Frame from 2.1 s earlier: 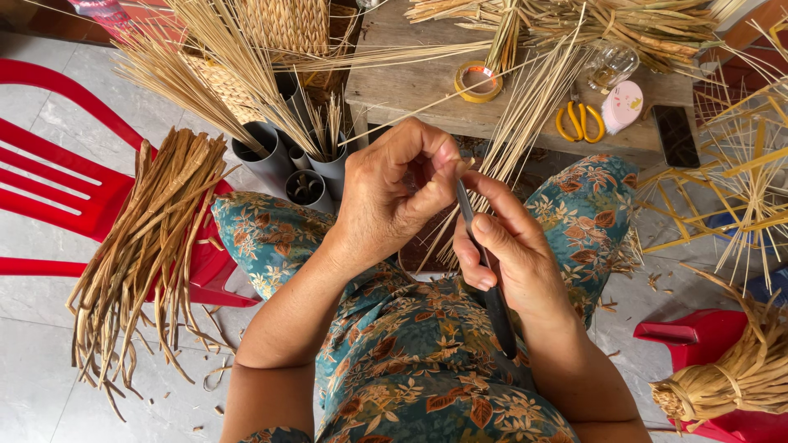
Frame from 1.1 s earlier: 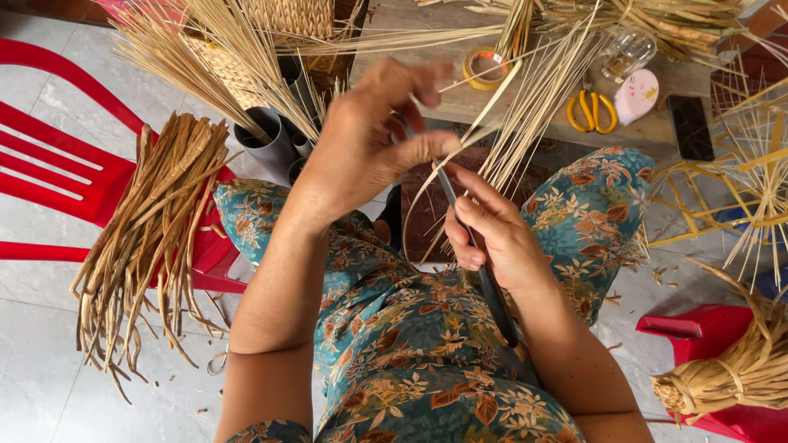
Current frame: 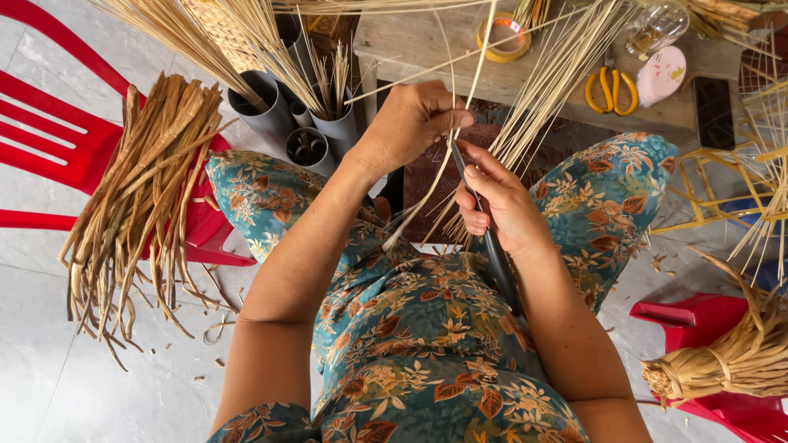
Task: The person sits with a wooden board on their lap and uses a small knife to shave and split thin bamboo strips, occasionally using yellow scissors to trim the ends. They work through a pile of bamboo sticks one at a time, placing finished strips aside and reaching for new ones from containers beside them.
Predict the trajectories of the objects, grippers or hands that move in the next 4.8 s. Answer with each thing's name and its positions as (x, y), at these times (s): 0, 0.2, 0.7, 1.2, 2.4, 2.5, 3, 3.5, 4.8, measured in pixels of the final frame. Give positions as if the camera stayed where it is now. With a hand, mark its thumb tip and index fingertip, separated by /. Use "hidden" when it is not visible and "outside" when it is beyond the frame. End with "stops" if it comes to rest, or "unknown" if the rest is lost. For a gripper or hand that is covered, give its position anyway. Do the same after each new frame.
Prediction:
black-handled knife: (484, 224) (474, 233) (500, 207) (517, 178) (620, 179) (602, 177) (506, 216) (520, 219) (498, 186)
thin bamboo strip: (457, 130) (457, 96) (431, 86) (471, 134) (605, 170) (590, 158) (468, 136) (394, 98) (481, 127)
left hand: (469, 119)/(465, 113) (460, 77)/(458, 82) (430, 36)/(436, 49) (478, 109)/(484, 113) (503, 128)/(495, 122) (510, 123)/(501, 111) (478, 67)/(485, 62) outside (467, 173)/(477, 122)
right hand: (472, 171)/(456, 144) (454, 184)/(438, 163) (490, 164)/(472, 163) (496, 145)/(488, 153) (620, 144)/(603, 152) (596, 147)/(580, 155) (477, 190)/(473, 202) (488, 208)/(481, 217) (517, 187)/(499, 123)

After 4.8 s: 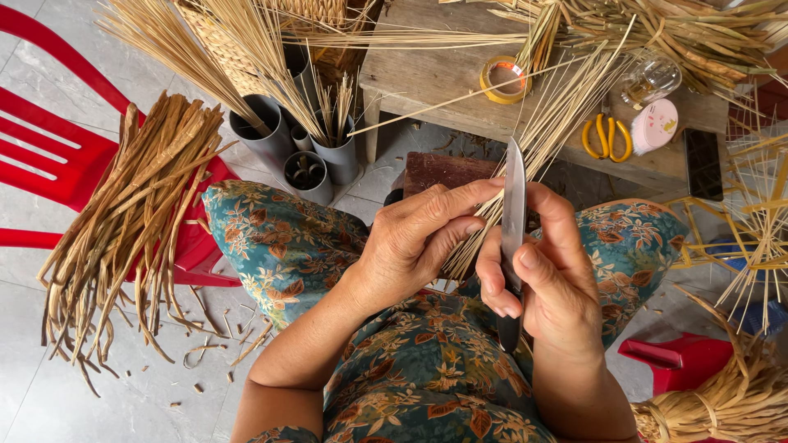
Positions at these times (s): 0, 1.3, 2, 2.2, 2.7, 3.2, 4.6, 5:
black-handled knife: (512, 246) (499, 247) (501, 240) (508, 244) (497, 244) (489, 239) (466, 257) (475, 241)
thin bamboo strip: (497, 185) (490, 198) (490, 195) (490, 198) (484, 198) (477, 187) (426, 147) (454, 153)
left hand: (479, 226)/(494, 181) (480, 207)/(482, 188) (485, 204)/(485, 187) (484, 203)/(483, 190) (482, 203)/(470, 187) (479, 185)/(464, 181) (390, 39)/(385, 25) (458, 158)/(461, 152)
right hand: (533, 251)/(514, 180) (520, 255)/(507, 188) (525, 245)/(508, 184) (529, 247)/(513, 182) (516, 244)/(501, 187) (498, 231)/(482, 179) (445, 212)/(436, 189) (464, 200)/(454, 174)

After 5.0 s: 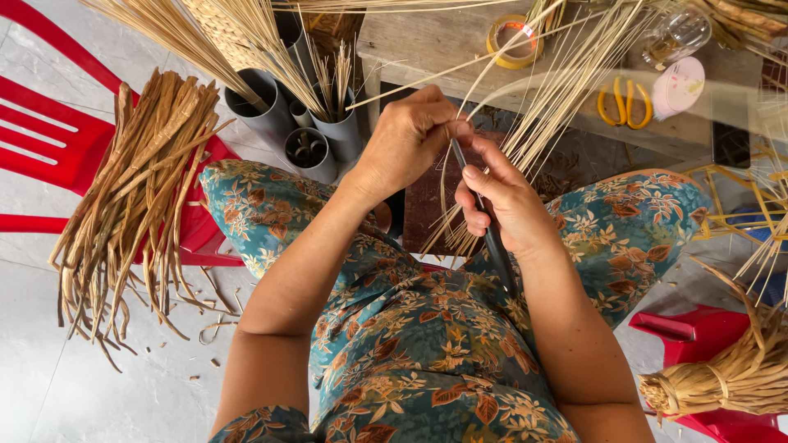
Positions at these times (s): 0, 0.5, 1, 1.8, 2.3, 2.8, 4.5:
black-handled knife: (483, 215) (479, 234) (628, 128) (692, 127) (697, 102) (684, 97) (609, 104)
thin bamboo strip: (458, 121) (392, 83) (448, 115) hidden hidden hidden hidden
left hand: (463, 125)/(466, 119) (379, 1)/(387, 22) (452, 104)/(453, 109) (504, 147)/(496, 116) (520, 134)/(521, 119) (562, 81)/(554, 80) outside/(591, 16)
right hand: (470, 172)/(460, 144) (468, 198)/(456, 195) (654, 99)/(634, 88) (730, 96)/(706, 87) (737, 66)/(712, 66) (719, 58)/(700, 50) (590, 84)/(585, 89)

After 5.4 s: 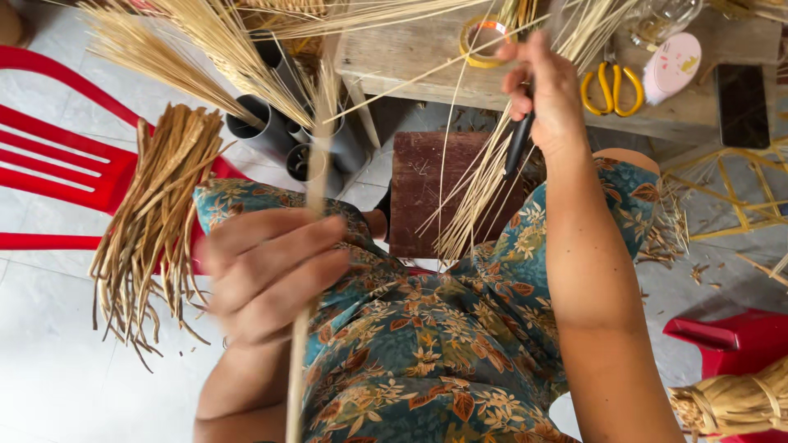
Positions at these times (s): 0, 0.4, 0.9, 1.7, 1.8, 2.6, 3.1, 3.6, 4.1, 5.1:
black-handled knife: (528, 98) (533, 87) (407, 234) (356, 312) (348, 316) (337, 341) (347, 341) (355, 337) (359, 321) (372, 285)
flat bamboo strip: (308, 265) (293, 277) (310, 255) (233, 274) (227, 275) (226, 268) (235, 267) (243, 264) (248, 264) (303, 258)
left hand: (339, 274)/(336, 256) (280, 293)/(291, 259) (345, 247)/(354, 227) (295, 287)/(297, 276) (286, 294)/(289, 282) (272, 316)/(275, 298) (282, 315)/(289, 297) (297, 308)/(303, 293) (301, 297)/(307, 277) (305, 273)/(300, 250)
right hand: (542, 37)/(504, 59) (551, 31)/(521, 19) (405, 249)/(393, 191) (356, 295)/(325, 266) (351, 299)/(319, 272) (341, 332)/(308, 300) (353, 333)/(318, 303) (364, 332)/(329, 298) (362, 313)/(341, 279) (376, 277)/(362, 254)

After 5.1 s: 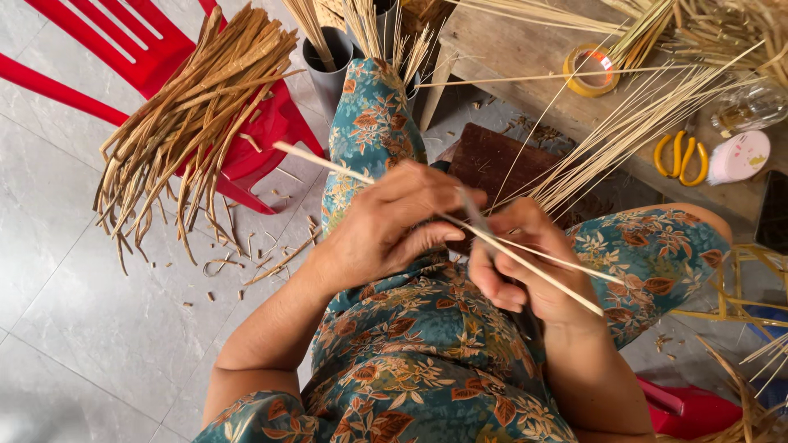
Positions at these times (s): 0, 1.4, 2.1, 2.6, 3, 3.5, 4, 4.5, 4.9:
black-handled knife: (501, 265) (620, 165) (668, 139) (687, 135) (710, 139) (726, 109) (729, 102) (664, 109) (643, 133)
flat bamboo strip: (443, 218) (560, 187) (567, 171) (567, 170) (574, 172) (573, 160) (569, 169) (526, 173) (549, 173)
left hand: (450, 234)/(451, 210) (456, 255)/(467, 221) (492, 215)/(492, 234) (456, 225)/(456, 242) (432, 236)/(433, 254) (427, 228)/(426, 245) (422, 249)/(424, 261) (560, 141)/(567, 138) (615, 128)/(609, 130)
right hand: (513, 259)/(495, 234) (601, 165)/(630, 133) (657, 135)/(678, 109) (678, 129)/(695, 101) (704, 124)/(709, 106) (716, 102)/(737, 72) (717, 97)/(745, 65) (640, 114)/(672, 73) (624, 138)/(642, 100)

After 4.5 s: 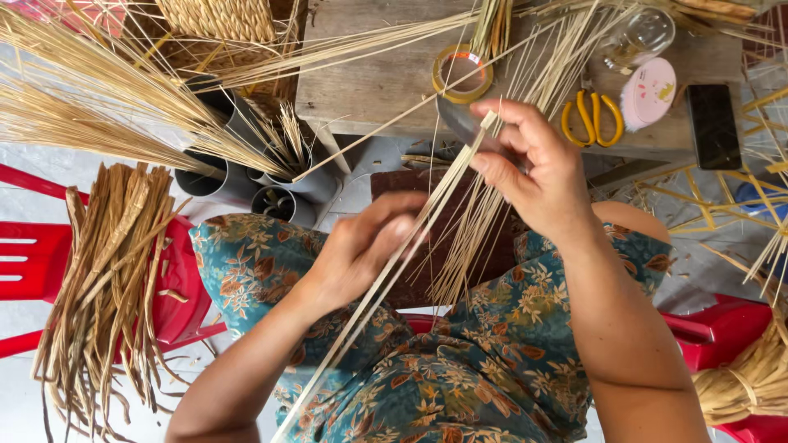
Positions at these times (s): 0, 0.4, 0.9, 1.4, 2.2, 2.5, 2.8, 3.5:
black-handled knife: (495, 148) (488, 176) (484, 199) (479, 198) (476, 200) (480, 189) (484, 196) (542, 168)
flat bamboo strip: (392, 268) (415, 257) (421, 268) (421, 264) (410, 275) (402, 269) (391, 264) (399, 268)
left hand: (408, 224)/(423, 203) (461, 180)/(459, 180) (461, 206)/(460, 197) (451, 200)/(458, 192) (457, 207)/(464, 199) (454, 209)/(459, 220) (432, 201)/(438, 219) (445, 203)/(456, 218)
right hand: (475, 160)/(484, 110) (472, 189)/(473, 141) (472, 214)/(475, 175) (471, 216)/(466, 170) (469, 212)/(472, 180) (471, 203)/(475, 167) (475, 214)/(472, 159) (511, 168)/(506, 145)

